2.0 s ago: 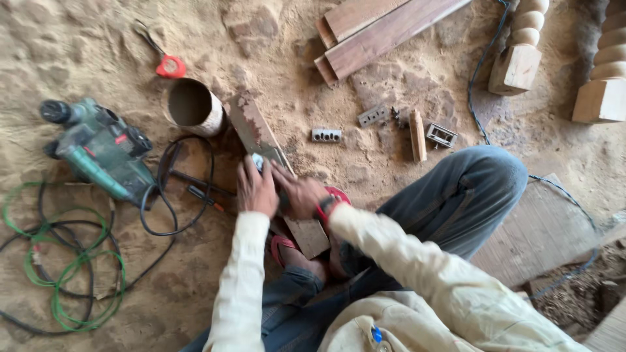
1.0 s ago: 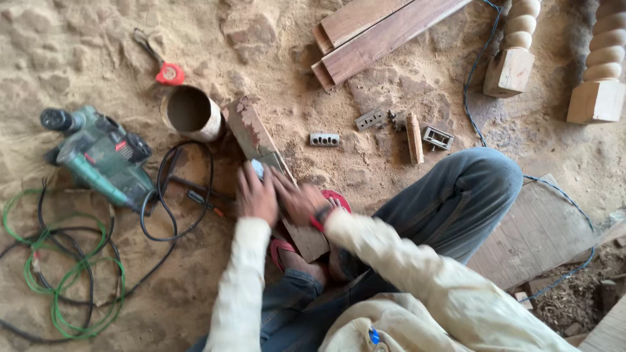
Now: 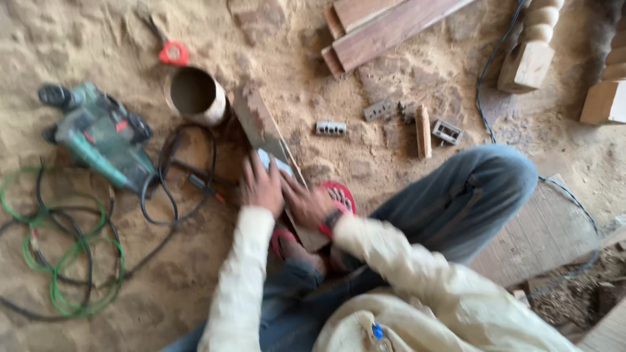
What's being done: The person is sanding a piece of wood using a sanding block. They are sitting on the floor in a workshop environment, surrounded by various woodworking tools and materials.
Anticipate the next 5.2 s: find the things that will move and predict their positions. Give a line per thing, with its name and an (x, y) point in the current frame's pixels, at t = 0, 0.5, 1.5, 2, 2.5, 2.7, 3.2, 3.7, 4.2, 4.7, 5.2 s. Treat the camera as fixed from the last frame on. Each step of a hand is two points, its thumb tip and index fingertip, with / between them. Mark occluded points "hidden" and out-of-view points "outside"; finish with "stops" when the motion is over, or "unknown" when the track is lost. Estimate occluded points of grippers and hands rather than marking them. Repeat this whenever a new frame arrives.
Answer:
small silvery metal blade (sanding block): (272, 162) (273, 163) (273, 174) (270, 173) (272, 173) (252, 148) (254, 145) (256, 132) (262, 140) (258, 140) (257, 142)
left hand: (273, 177)/(268, 156) (275, 176)/(271, 155) (277, 185)/(273, 163) (276, 184)/(271, 166) (278, 185)/(272, 166) (261, 162)/(255, 148) (263, 159)/(256, 145) (267, 151)/(260, 136) (267, 157)/(260, 145) stops
right hand: (293, 206)/(278, 175) (282, 220)/(279, 173) (283, 224)/(278, 180) (286, 218)/(276, 179) (285, 225)/(277, 181) (276, 202)/(269, 158) (275, 197)/(267, 155) (277, 191)/(274, 149) (279, 193)/(271, 148) (282, 171)/(274, 151) (284, 181)/(275, 150)

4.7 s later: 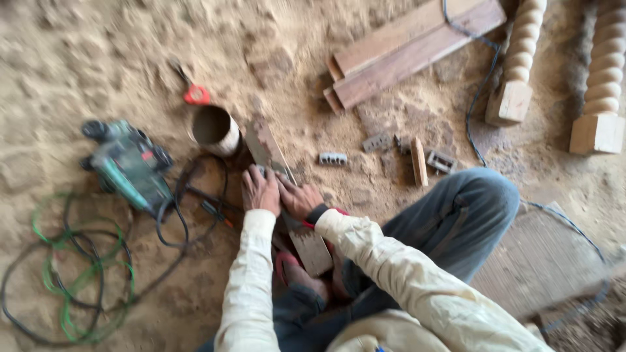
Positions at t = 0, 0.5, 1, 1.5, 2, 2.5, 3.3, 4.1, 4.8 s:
small silvery metal blade (sanding block): (265, 172) (264, 175) (267, 178) (268, 173) (270, 175) (269, 178) (279, 212) (266, 176) (284, 197)
left hand: (274, 190)/(269, 173) (274, 188)/(269, 174) (275, 192)/(271, 178) (277, 188)/(273, 175) (278, 191)/(273, 177) (276, 193)/(272, 177) (283, 220)/(280, 202) (272, 191)/(270, 175) (289, 211)/(287, 196)
right hand: (286, 201)/(279, 182) (287, 210)/(279, 181) (290, 211)/(282, 187) (285, 216)/(283, 184) (289, 211)/(282, 183) (288, 210)/(283, 184) (292, 245)/(287, 214) (277, 226)/(279, 186) (292, 241)/(289, 204)

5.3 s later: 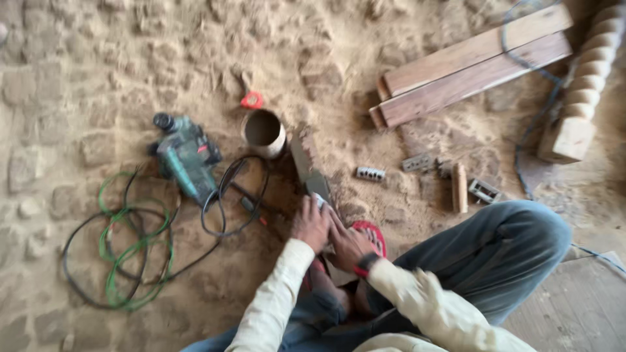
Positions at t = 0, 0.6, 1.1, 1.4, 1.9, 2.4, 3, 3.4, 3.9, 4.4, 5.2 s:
small silvery metal blade (sanding block): (319, 201) (317, 205) (314, 202) (303, 181) (310, 191) (306, 190) (314, 206) (315, 197) (314, 199) (312, 198) (302, 178)
left hand: (326, 216)/(323, 200) (323, 216)/(319, 199) (319, 218)/(316, 200) (312, 199)/(307, 181) (316, 207)/(313, 189) (314, 204)/(309, 188) (320, 216)/(316, 199) (318, 205)/(313, 189) (320, 212)/(316, 195) (317, 209)/(311, 194) (308, 190)/(302, 174)
right hand: (325, 252)/(327, 207) (324, 251)/(326, 208) (319, 250)/(321, 206) (317, 231)/(316, 190) (324, 240)/(323, 200) (323, 234)/(319, 197) (328, 251)/(328, 210) (324, 243)/(325, 201) (326, 249)/(326, 208) (322, 245)/(322, 203) (315, 224)/(316, 184)

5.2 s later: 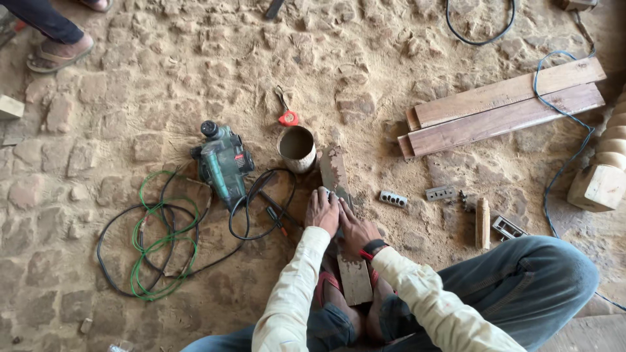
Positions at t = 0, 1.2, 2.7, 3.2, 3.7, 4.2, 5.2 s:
small silvery metal blade (sanding block): (330, 196) (335, 217) (339, 216) (336, 209) stops
left hand: (334, 207)/(331, 192) (341, 230)/(338, 215) (343, 229)/(341, 211) stops
right hand: (337, 242)/(343, 203) (341, 269)/(348, 226) (343, 263)/(349, 219) (343, 259)/(350, 218) stops

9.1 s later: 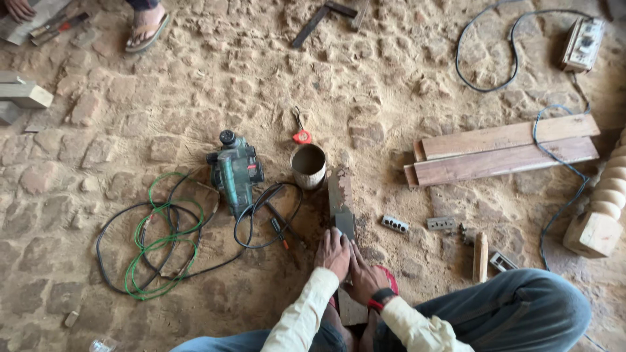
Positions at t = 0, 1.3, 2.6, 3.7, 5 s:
small silvery metal blade (sanding block): (339, 234) (338, 228) (341, 212) (348, 225) (346, 226)
left hand: (343, 246)/(340, 230) (343, 243)/(343, 226) (345, 229)/(344, 213) (355, 242)/(351, 225) (355, 242)/(350, 227)
right hand: (341, 282)/(351, 239) (342, 282)/(350, 239) (344, 271)/(352, 231) (353, 282)/(360, 239) (353, 281)/(359, 239)

